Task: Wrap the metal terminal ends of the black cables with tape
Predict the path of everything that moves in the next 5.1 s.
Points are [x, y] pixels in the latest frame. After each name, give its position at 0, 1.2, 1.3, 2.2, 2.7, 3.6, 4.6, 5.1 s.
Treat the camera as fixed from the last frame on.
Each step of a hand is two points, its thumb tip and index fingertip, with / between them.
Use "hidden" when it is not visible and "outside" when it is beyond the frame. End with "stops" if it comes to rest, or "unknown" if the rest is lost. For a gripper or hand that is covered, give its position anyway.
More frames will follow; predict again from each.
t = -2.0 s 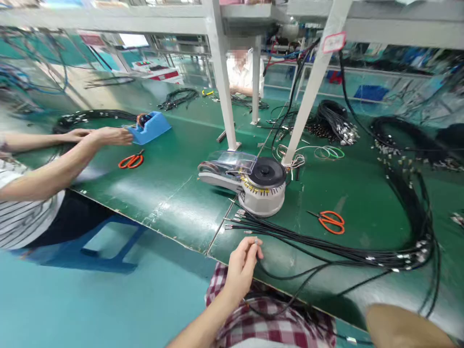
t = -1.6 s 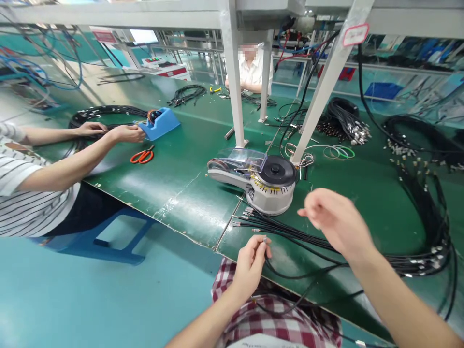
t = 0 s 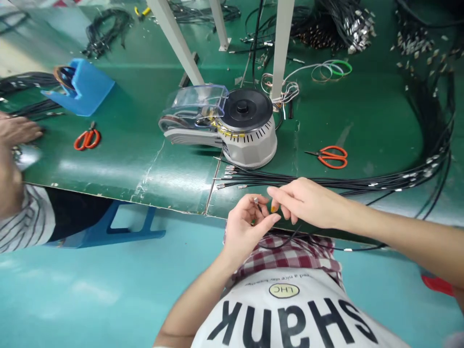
black cable with metal terminal: [261, 210] [254, 201] [254, 200] [266, 205] stops
piece of yellow tape: [274, 208] [265, 198] [266, 199] [265, 202] stops
left hand: [279, 215]/[267, 205] [265, 201]/[266, 204] [265, 200]/[266, 201] [270, 208]/[268, 185] [270, 208]/[270, 186] [269, 207]/[268, 187] [269, 208]/[263, 208] [268, 206]/[264, 210]
right hand: [266, 192]/[283, 216] [270, 200]/[267, 201] [272, 199]/[268, 201] [265, 204]/[268, 205] [266, 203]/[269, 204] [264, 200]/[268, 206] [267, 203]/[268, 204] [267, 202]/[269, 204]

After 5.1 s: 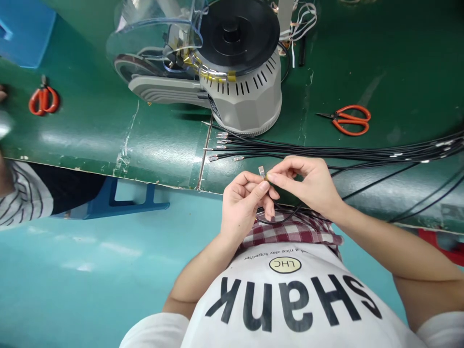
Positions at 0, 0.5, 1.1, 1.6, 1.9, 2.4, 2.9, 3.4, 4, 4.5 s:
piece of yellow tape: [265, 177] [265, 178] [264, 177] [270, 171] [272, 171] [266, 174] [264, 177] [267, 178] [268, 182] [268, 183]
left hand: [269, 181]/[264, 186] [270, 182]/[264, 187] [269, 183]/[263, 186] [272, 173]/[268, 178] [277, 171]/[271, 178] [282, 177]/[265, 178] [271, 184]/[263, 191] [272, 183]/[268, 192] [279, 189]/[268, 189] [275, 189]/[274, 194]
right hand: [269, 177]/[270, 179] [267, 177]/[268, 181] [266, 177]/[268, 183] [274, 170]/[271, 174] [277, 170]/[272, 172] [274, 171]/[270, 173] [270, 173]/[266, 180] [268, 175]/[265, 179] [269, 178]/[270, 182] [268, 180]/[267, 183]

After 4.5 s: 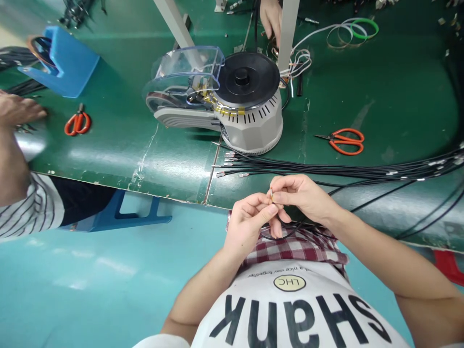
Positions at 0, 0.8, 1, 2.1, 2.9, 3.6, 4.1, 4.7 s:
orange-handled scissors: [343, 141] [343, 141] [343, 141] [344, 137] [377, 216] [373, 230] [379, 235] [368, 230]
black cable with metal terminal: [272, 202] [257, 234] hidden hidden hidden hidden hidden hidden
black cable with metal terminal: hidden [284, 175] [245, 192] [295, 197] [312, 220] [314, 225] [313, 226] [307, 223]
left hand: [278, 205]/[277, 209] [260, 220]/[260, 226] [242, 196]/[248, 182] [305, 199]/[303, 195] [325, 224]/[327, 225] [326, 228]/[329, 225] [323, 230]/[328, 231] [321, 228]/[324, 227]
right hand: [272, 197]/[270, 199] [287, 175]/[289, 175] [296, 205]/[299, 204] [357, 140]/[350, 134] [368, 225]/[393, 219] [366, 225]/[403, 230] [367, 230]/[407, 236] [365, 225]/[400, 232]

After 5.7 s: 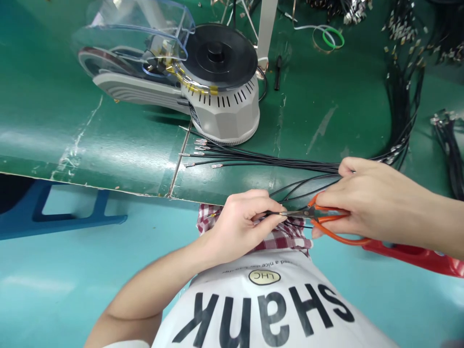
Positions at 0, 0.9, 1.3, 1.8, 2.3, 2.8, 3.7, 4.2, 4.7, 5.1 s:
orange-handled scissors: [328, 217] [324, 225] [320, 226] [326, 228] [347, 187] [332, 170] [308, 141] stops
black cable with metal terminal: [274, 214] [277, 222] [276, 223] [278, 223] [274, 219] [231, 190] [239, 204] [214, 195] [213, 195] [227, 192]
piece of yellow tape: hidden hidden hidden hidden hidden hidden hidden [201, 88] [184, 127] [248, 193]
left hand: [283, 217]/[287, 216] [286, 225]/[291, 225] [284, 224]/[289, 225] [286, 225]/[291, 226] [285, 224]/[286, 221] [233, 191]/[235, 180] [239, 190]/[242, 202] [215, 185]/[225, 190] [215, 186]/[224, 192] [239, 194]/[239, 193]
right hand: [318, 214]/[345, 216] [321, 226]/[344, 223] [320, 227]/[339, 227] [321, 223]/[345, 227] [324, 191]/[340, 201] unknown

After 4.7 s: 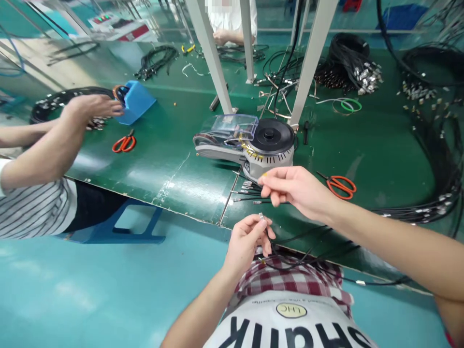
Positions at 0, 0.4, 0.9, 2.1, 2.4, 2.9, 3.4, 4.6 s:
black cable with metal terminal: [264, 226] [274, 225] [283, 229] [284, 231] [285, 232] [286, 232] [289, 230] [291, 230]
piece of yellow tape: [261, 184] [290, 228] [294, 232] [288, 231] [290, 230] stops
left hand: [267, 220]/[271, 224] [283, 227]/[281, 226] [293, 230]/[290, 236] [289, 229]/[286, 236] [292, 230]/[287, 235] [289, 228]/[288, 232] [293, 234]/[290, 219] [294, 234]/[293, 219]
right hand: [262, 181]/[264, 187] [287, 219]/[295, 237] [288, 223]/[303, 240] [292, 232]/[293, 232] [287, 246]/[292, 231] [294, 229]/[294, 231] stops

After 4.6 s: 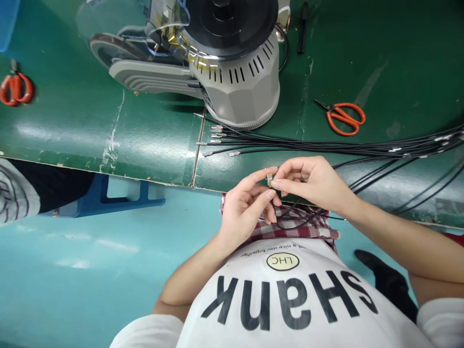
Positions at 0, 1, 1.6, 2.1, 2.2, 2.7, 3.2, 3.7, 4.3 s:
left hand: [276, 191]/[276, 170] [269, 185]/[274, 171] [267, 183]/[276, 172] [274, 190]/[265, 194] [274, 190]/[266, 196] [273, 188]/[270, 197] [280, 196]/[267, 191] [273, 190]/[267, 196] [267, 189]/[270, 196]
right hand: [270, 188]/[277, 188] [276, 185]/[273, 186] [275, 184]/[273, 187] [273, 185]/[270, 185] [273, 183]/[270, 185] [273, 183]/[271, 185] [274, 185]/[273, 187] [269, 186]/[269, 185] [268, 178]/[265, 183]

